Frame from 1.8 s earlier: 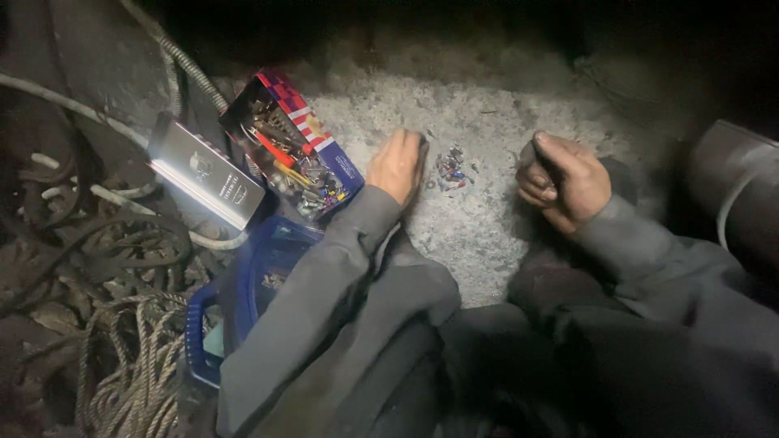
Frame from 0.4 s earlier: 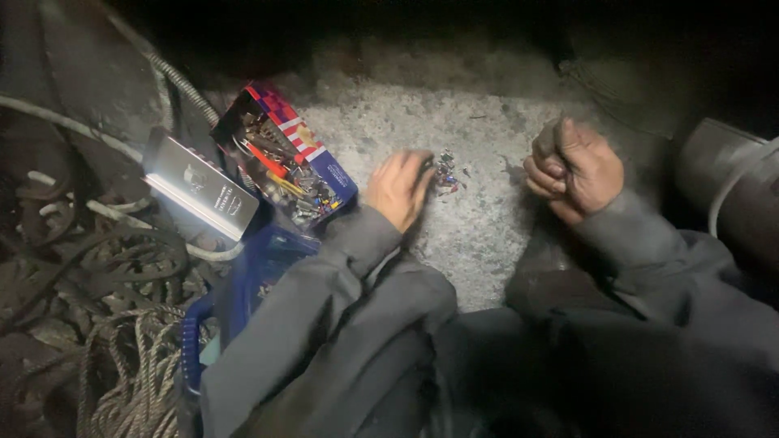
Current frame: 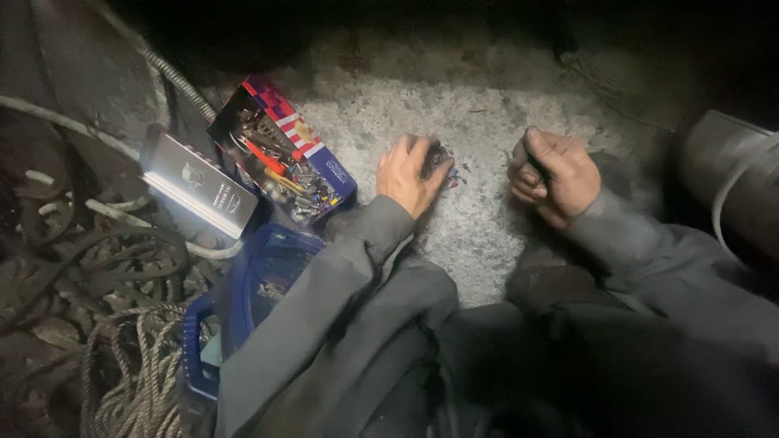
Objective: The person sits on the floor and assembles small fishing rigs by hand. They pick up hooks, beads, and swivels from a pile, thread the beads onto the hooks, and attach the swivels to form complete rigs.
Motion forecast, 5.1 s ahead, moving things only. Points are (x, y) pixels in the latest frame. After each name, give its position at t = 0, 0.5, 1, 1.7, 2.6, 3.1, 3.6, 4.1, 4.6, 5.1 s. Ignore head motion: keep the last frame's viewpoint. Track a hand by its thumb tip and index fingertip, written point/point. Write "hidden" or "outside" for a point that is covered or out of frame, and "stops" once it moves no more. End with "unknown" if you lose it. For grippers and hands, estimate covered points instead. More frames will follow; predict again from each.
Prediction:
small silver metal connector: hidden (409, 189) (453, 204) hidden hidden hidden hidden hidden hidden hidden
left hand: (454, 164)/(435, 146) (398, 191)/(404, 178) (441, 213)/(443, 199) (365, 210)/(375, 193) (418, 182)/(418, 167) (446, 168)/(442, 153) (446, 170)/(431, 162) (422, 165)/(415, 161) (445, 181)/(443, 171) (458, 171)/(464, 159)
right hand: (533, 126)/(522, 163) (525, 132)/(522, 159) (462, 208)/(468, 197) (515, 196)/(506, 201) (521, 152)/(523, 192) (521, 145)/(523, 184) (512, 149)/(516, 178) (504, 156)/(503, 172) (529, 135)/(520, 181) (522, 138)/(516, 174)

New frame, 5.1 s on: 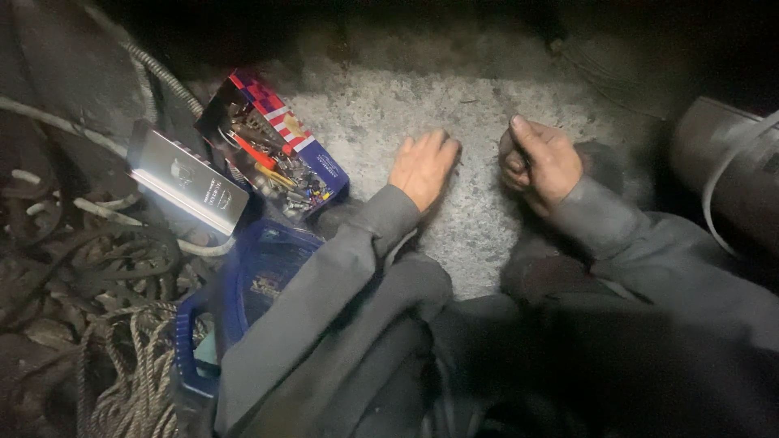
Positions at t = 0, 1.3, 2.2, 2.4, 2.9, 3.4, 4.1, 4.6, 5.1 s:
bunch of small metal and colored rig parts: hidden hidden (499, 191) (527, 172) hidden hidden (532, 195) (524, 194) (522, 194)
left hand: (451, 155)/(457, 142) (426, 155)/(419, 148) (511, 222)/(499, 159) (444, 158)/(441, 143) (457, 130)/(452, 125) (442, 166)/(447, 159) (479, 222)/(470, 204) (482, 228)/(474, 211) (485, 230)/(473, 212)
right hand: (516, 115)/(510, 154) (510, 122)/(506, 144) (479, 145)/(468, 169) (519, 122)/(520, 174) (525, 104)/(524, 151) (515, 148)/(510, 186) (493, 202)/(494, 203) (493, 203)/(492, 208) (486, 203)/(486, 206)

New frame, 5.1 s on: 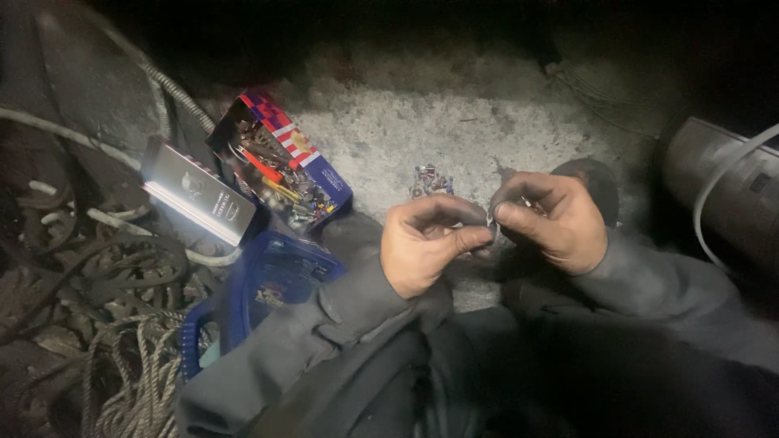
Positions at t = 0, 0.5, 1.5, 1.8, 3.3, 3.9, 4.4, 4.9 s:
bunch of small metal and colored rig parts: (526, 202) (523, 203) (515, 214) hidden hidden hidden hidden hidden
small silver forked metal piece: (492, 221) (489, 220) (486, 231) stops
left hand: (489, 237)/(477, 219) (486, 235)/(477, 219) (483, 234)/(482, 226) (485, 239)/(483, 232) (493, 247)/(487, 240) (490, 248)/(486, 239) stops
right hand: (490, 210)/(490, 213) (492, 208)/(492, 214) (485, 224)/(483, 221) (500, 208)/(491, 229) stops

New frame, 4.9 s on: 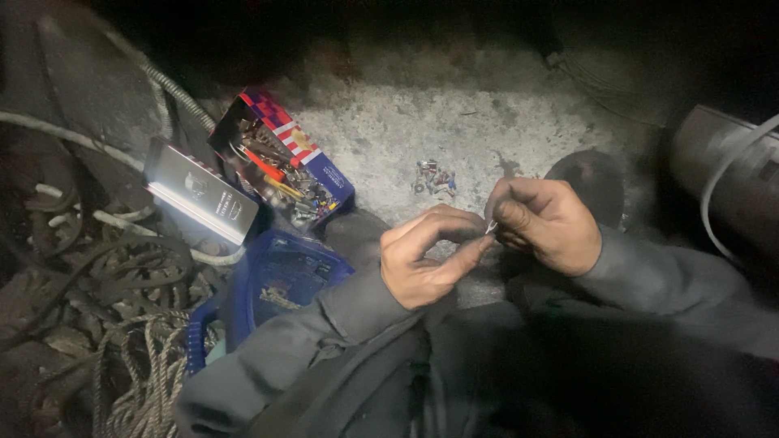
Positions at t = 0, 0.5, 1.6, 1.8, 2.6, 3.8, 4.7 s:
small silver forked metal piece: (491, 227) (479, 214) hidden hidden hidden hidden hidden
left hand: (487, 239)/(480, 231) (466, 222)/(469, 220) (424, 183)/(420, 163) (431, 178)/(428, 163) (434, 175)/(420, 169) (427, 182)/(424, 169) (429, 183)/(415, 172)
right hand: (496, 203)/(495, 224) (499, 191)/(500, 224) (561, 139)/(548, 173) (550, 147)/(540, 181) (539, 142)/(528, 173) (532, 148)/(532, 177) (526, 148)/(521, 170)

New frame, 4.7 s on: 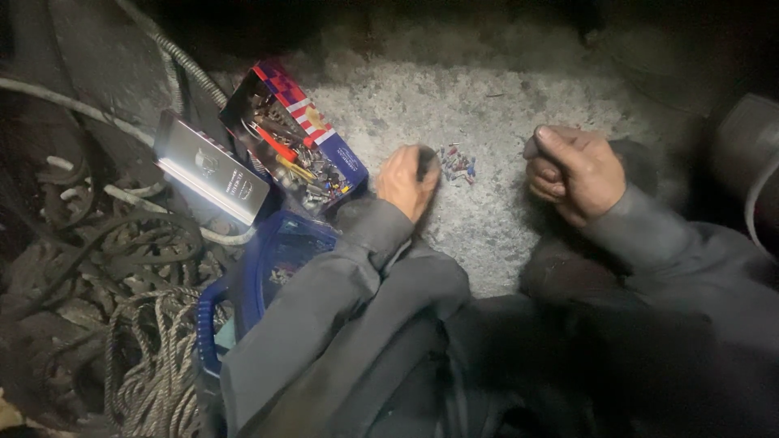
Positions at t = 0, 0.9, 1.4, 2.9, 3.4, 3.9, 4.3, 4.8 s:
left hand: (439, 166)/(426, 154) (489, 195)/(484, 181) (453, 134)/(450, 121) (416, 180)/(404, 161) (440, 175)/(426, 170) (440, 177)/(435, 167) (438, 171)/(428, 161) (280, 171)/(275, 161)
right hand: (543, 128)/(536, 152) (518, 148)/(510, 176) (545, 125)/(536, 162) (544, 111)/(533, 143) (536, 116)/(527, 144) (538, 114)/(531, 139) (536, 118)/(530, 144) (536, 114)/(535, 138)

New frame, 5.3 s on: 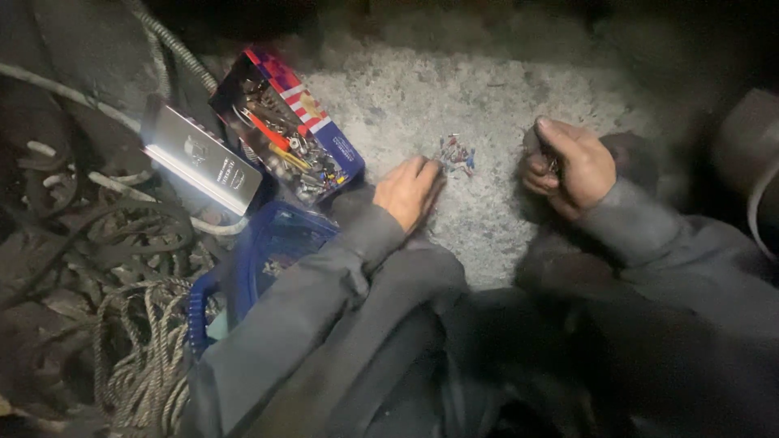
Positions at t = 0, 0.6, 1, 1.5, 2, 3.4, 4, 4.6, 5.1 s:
bunch of small metal and colored rig parts: (551, 164) (552, 162) (552, 160) (552, 158) (551, 160) hidden (542, 169) (530, 158) (564, 150)
left hand: (441, 178)/(437, 166) (446, 180)/(451, 174) (463, 186)/(463, 173) (472, 168)/(467, 144) (458, 163)/(454, 142) (487, 160)/(480, 157) (443, 116)/(457, 103) (513, 162)/(506, 146) (429, 150)/(417, 131)
right hand: (541, 116)/(536, 145) (537, 120)/(533, 143) (514, 146)/(514, 164) (542, 112)/(532, 146) (542, 111)/(529, 147) (516, 137)/(513, 165) (545, 114)/(521, 152) (548, 118)/(505, 125) (571, 100)/(547, 137)

